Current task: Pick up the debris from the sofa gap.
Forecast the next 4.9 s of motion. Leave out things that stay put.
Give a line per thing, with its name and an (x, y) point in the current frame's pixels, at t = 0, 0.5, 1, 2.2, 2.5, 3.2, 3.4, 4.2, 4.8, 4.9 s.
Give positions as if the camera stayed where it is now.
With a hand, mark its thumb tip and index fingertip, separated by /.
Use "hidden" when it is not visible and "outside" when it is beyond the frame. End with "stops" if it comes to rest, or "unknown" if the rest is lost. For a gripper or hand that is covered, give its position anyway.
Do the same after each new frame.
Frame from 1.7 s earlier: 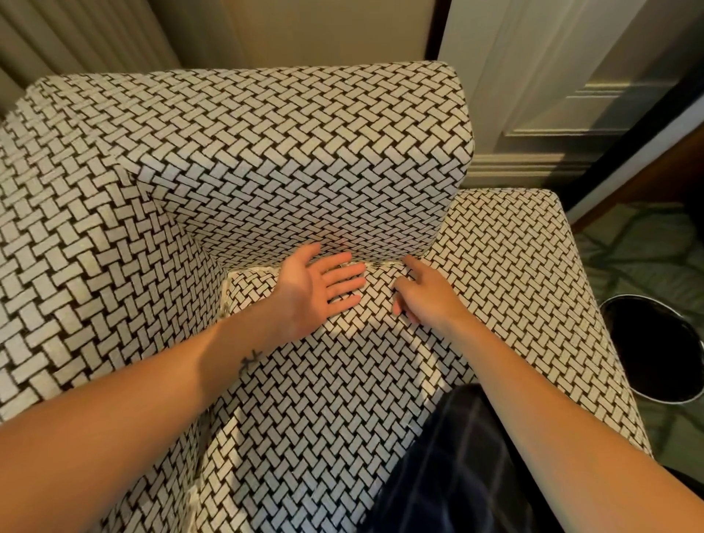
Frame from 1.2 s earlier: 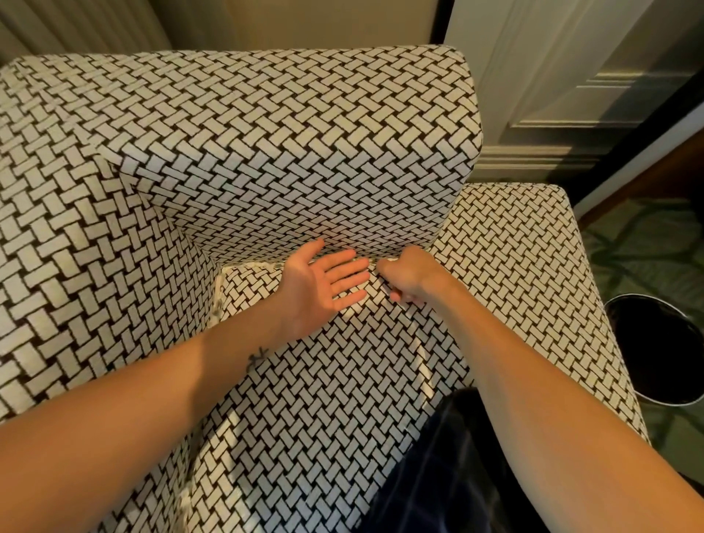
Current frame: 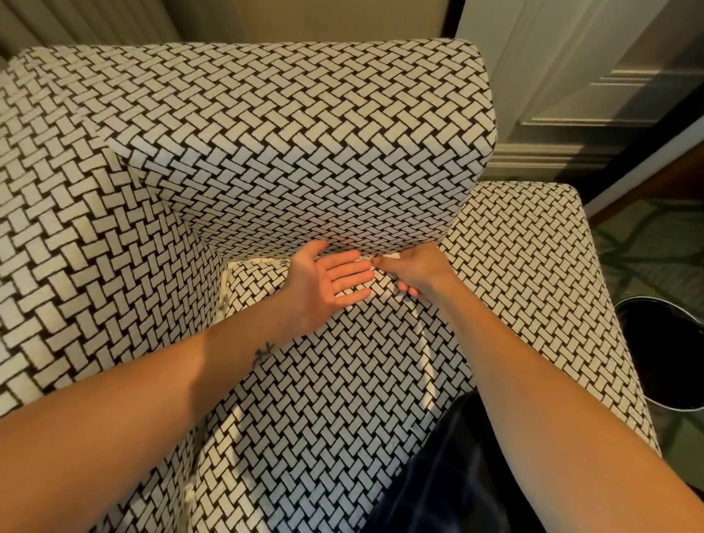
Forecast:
bunch of white paper scraps: hidden hidden (389, 248) (350, 282) (345, 273) (334, 261) (336, 264) (339, 268) (332, 275) (334, 275)
left hand: (322, 242)/(357, 260) (323, 244)/(356, 261) (327, 247)/(356, 259) (345, 282)/(359, 273) (336, 286)/(359, 266) (340, 287)/(351, 255) (343, 275)/(355, 262) (332, 266)/(345, 258) (330, 256)/(343, 259) (330, 257)/(344, 260)
right hand: (374, 258)/(390, 277) (366, 257)/(379, 273) (376, 251)/(377, 266) (383, 282)/(379, 281) (379, 302)/(370, 288) (364, 262)/(383, 269) (360, 260)/(377, 265) (360, 258)/(375, 286) (366, 250)/(359, 268) (368, 251)/(359, 265)

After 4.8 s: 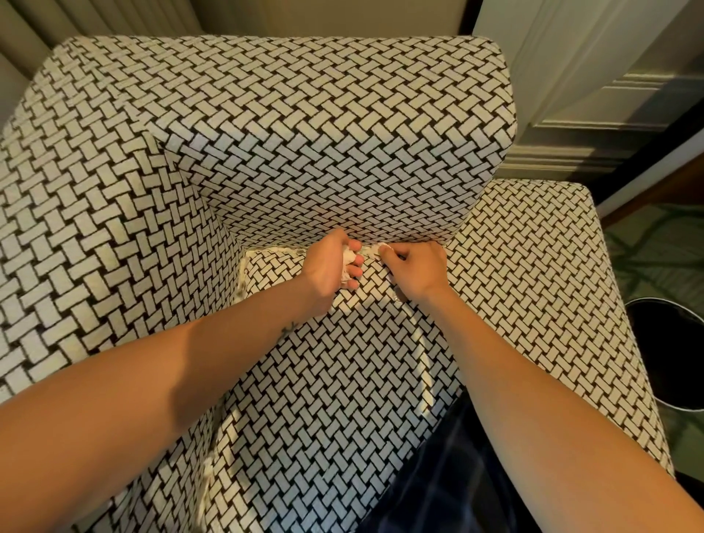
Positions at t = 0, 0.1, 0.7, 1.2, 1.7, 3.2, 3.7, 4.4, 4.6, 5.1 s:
bunch of white paper scraps: (349, 264) (350, 264) (358, 255) (344, 261) (343, 260) (361, 261) (364, 262) (362, 263) (360, 261) (348, 252)
left hand: (347, 246)/(359, 249) (347, 247)/(360, 250) (364, 249)/(365, 243) (336, 253)/(354, 249) (331, 241)/(348, 245) (359, 252)/(371, 246) (359, 262)/(367, 247) (361, 239)/(379, 251) (364, 240)/(368, 247) (332, 248)/(341, 242)
right hand: (381, 241)/(373, 259) (383, 242)/(374, 256) (369, 261)/(362, 243) (361, 250)/(380, 270) (368, 245)/(370, 270) (375, 238)/(362, 240) (373, 254)/(367, 242) (373, 254)/(369, 237) (367, 251)/(369, 235) (363, 255)/(370, 246)

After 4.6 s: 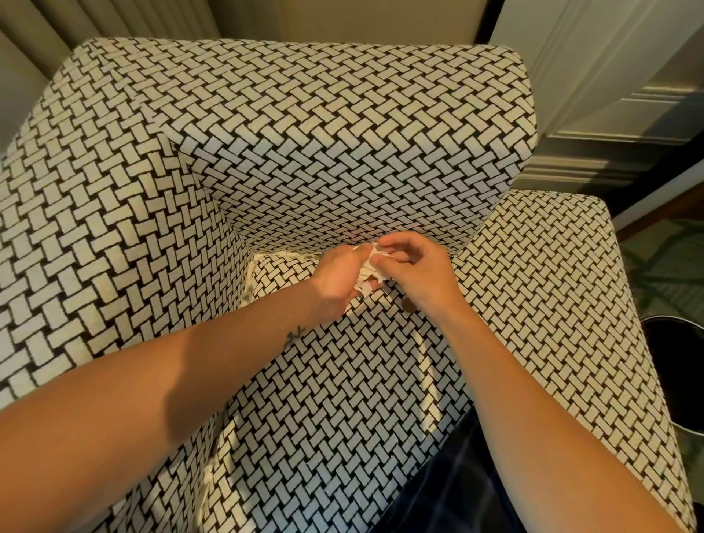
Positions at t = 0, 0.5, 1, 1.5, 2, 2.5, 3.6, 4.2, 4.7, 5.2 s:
bunch of white paper scraps: (370, 269) (357, 259) (359, 275) (346, 268) (345, 265) (354, 260) (367, 257) (373, 280) (364, 225) (357, 177)
silver coin: (408, 304) hidden hidden hidden hidden hidden hidden hidden (396, 232) (391, 115)
left hand: (374, 248)/(377, 255) (341, 255)/(351, 249) (361, 256)/(361, 260) (332, 265)/(344, 262) (333, 255)/(349, 263) (335, 255)/(348, 258) (367, 262)/(382, 258) (376, 258)/(383, 265) (376, 190)/(388, 207) (353, 125)/(382, 161)
right hand: (377, 259)/(380, 243) (372, 263)/(380, 253) (364, 264)/(370, 255) (360, 261)/(356, 247) (351, 262)/(348, 253) (374, 250)/(359, 242) (395, 275)/(385, 259) (405, 305)/(398, 291) (403, 235)/(397, 226) (405, 92)/(378, 86)

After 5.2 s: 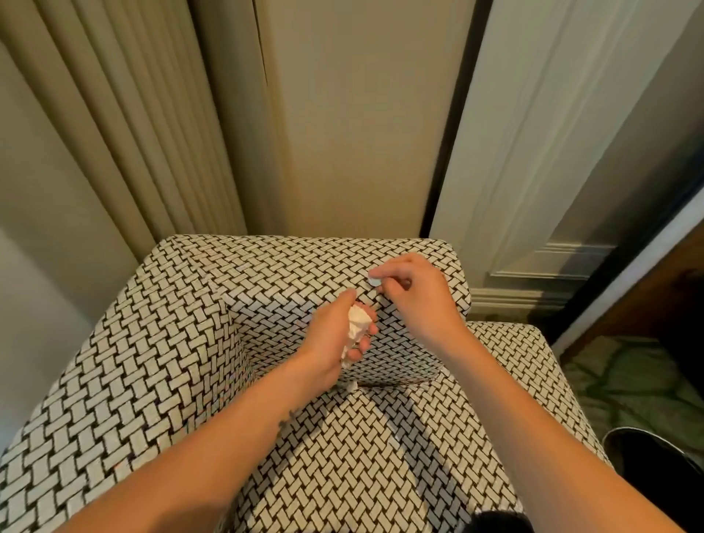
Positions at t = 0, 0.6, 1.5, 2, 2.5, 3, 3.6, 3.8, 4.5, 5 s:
bunch of white paper scraps: (356, 325) (352, 332) (324, 392) (329, 415) (331, 403) (327, 392) (322, 395) (320, 393) (327, 394) (350, 398)
silver coin: (375, 281) (373, 271) (371, 257) stops
left hand: (353, 292)/(373, 315) (348, 289)/(369, 329) (321, 366)/(331, 384) (308, 373)/(324, 399) (302, 371)/(318, 391) (297, 363)/(318, 380) (293, 371)/(311, 381) (291, 374)/(311, 385) (302, 376)/(315, 386) (338, 370)/(351, 386)
right hand: (385, 275)/(368, 272) (369, 293)/(368, 264) (362, 409)/(362, 402) (325, 384)/(355, 388) (341, 379)/(347, 396) (352, 431)/(333, 403) (340, 383)/(352, 392) (332, 382)/(354, 407) (342, 383)/(342, 402) (361, 397)/(353, 380)

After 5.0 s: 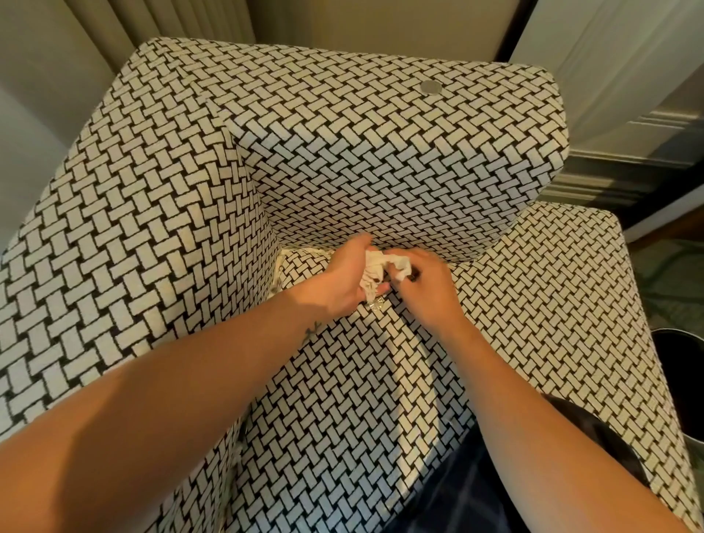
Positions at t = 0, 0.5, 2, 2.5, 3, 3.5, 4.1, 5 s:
bunch of white paper scraps: (381, 269) (374, 261) (337, 247) (351, 247) (367, 256) (370, 258) (368, 256) (408, 165)
silver coin: (377, 306) (377, 306) (377, 306) (377, 306) (377, 306) (377, 306) (377, 305) (471, 96)
left hand: (370, 239)/(383, 257) (381, 269)/(385, 256) (335, 263)/(325, 241) (348, 256)/(345, 243) (364, 256)/(365, 245) (379, 252)/(376, 250) (368, 255)/(378, 240) (424, 132)/(429, 129)
right hand: (393, 269)/(386, 251) (386, 264)/(375, 249) (366, 247)/(359, 257) (390, 251)/(381, 248) (377, 255)/(372, 248) (382, 259)/(378, 240) (370, 306)/(379, 298) (487, 103)/(472, 82)

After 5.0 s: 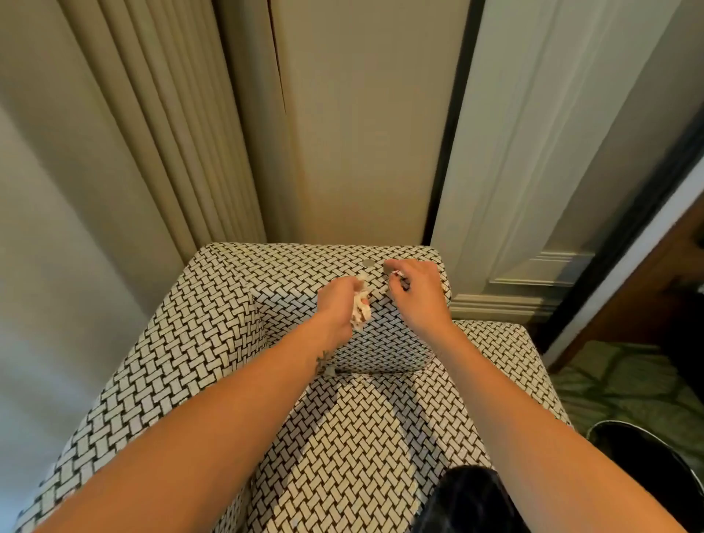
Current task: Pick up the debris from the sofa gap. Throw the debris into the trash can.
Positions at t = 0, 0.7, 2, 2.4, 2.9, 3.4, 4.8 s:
bunch of white paper scraps: (361, 306) (428, 329) (632, 474) (620, 495) (620, 495) (620, 495) hidden
small white paper scrap: hidden hidden hidden hidden (381, 394) hidden (329, 372)
left hand: (362, 289)/(366, 288) (430, 313)/(452, 324) (640, 455)/(647, 463) (651, 446)/(658, 453) (538, 397)/(546, 402) (333, 381)/(350, 384) (281, 369)/(318, 384)
right hand: (392, 275)/(384, 264) (445, 335)/(440, 309) (675, 488)/(666, 477) (695, 471)/(683, 457) (598, 416)/(580, 395) (402, 376)/(389, 361) (332, 379)/(336, 373)

